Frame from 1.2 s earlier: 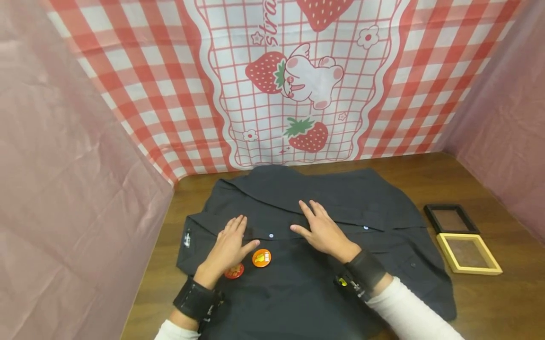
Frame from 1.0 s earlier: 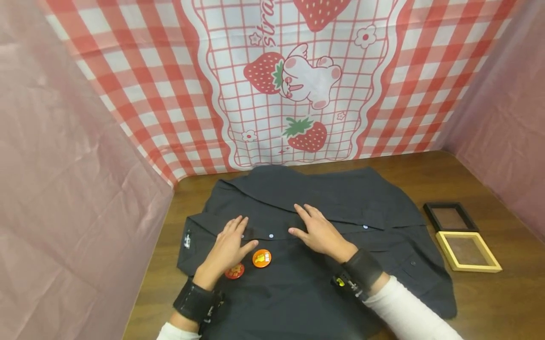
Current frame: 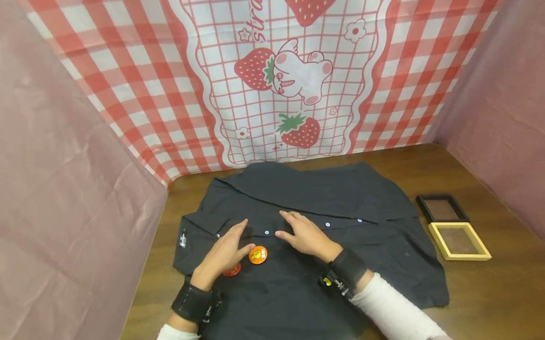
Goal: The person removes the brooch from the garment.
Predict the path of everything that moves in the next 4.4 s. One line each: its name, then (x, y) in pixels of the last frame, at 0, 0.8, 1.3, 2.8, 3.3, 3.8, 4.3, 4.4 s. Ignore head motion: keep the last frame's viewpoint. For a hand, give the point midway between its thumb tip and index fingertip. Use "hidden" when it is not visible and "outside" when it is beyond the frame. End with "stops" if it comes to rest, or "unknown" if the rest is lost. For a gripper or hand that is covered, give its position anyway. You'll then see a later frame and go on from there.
left hand: (255, 232) (255, 238) (258, 240) (261, 252) (261, 255) stops
right hand: (283, 222) (278, 228) (275, 233) (266, 248) (265, 253) (265, 255) stops

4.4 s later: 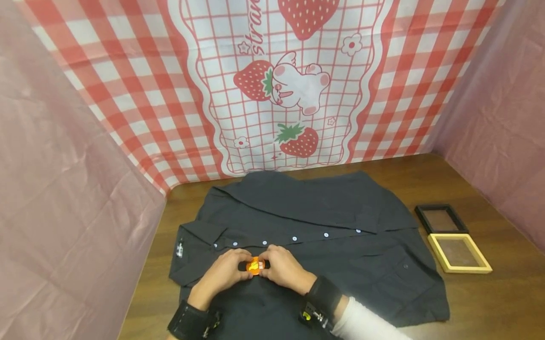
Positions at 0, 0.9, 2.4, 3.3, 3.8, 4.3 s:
round orange brooch with white back: (255, 266) (254, 266) (255, 259) (256, 255) stops
left hand: (259, 267) (258, 268) (258, 259) (258, 254) stops
right hand: (264, 267) (264, 267) (262, 260) (261, 257) stops

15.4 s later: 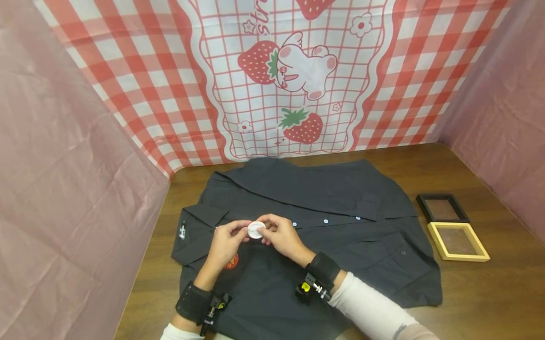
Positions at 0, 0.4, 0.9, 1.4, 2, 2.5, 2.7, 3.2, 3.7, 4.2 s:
round orange brooch with white back: (256, 230) (255, 231) (258, 231) (258, 231) (256, 234) (258, 238) (260, 238) (260, 238) (266, 233) (270, 231)
left hand: (255, 225) (256, 224) (258, 225) (259, 229) (260, 233) (262, 235) (263, 236) (264, 235) stops
right hand: (262, 226) (261, 227) (263, 228) (263, 232) (261, 237) (263, 240) (264, 241) (265, 241) (271, 238) (274, 235)

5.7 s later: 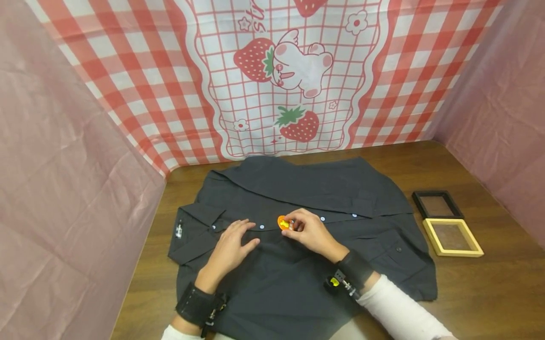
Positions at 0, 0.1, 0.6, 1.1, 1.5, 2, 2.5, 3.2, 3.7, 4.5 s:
round orange brooch with white back: (284, 223) (286, 223) (294, 220) (299, 217) (304, 217) (310, 220) (317, 222) (332, 217) (339, 215) (355, 210)
left hand: (262, 232) (262, 232) (260, 232) (257, 233) (253, 235) (250, 237) stops
right hand: (288, 227) (289, 226) (297, 223) (302, 221) (307, 220) (311, 219) (317, 222) (332, 217) (340, 214) (355, 210)

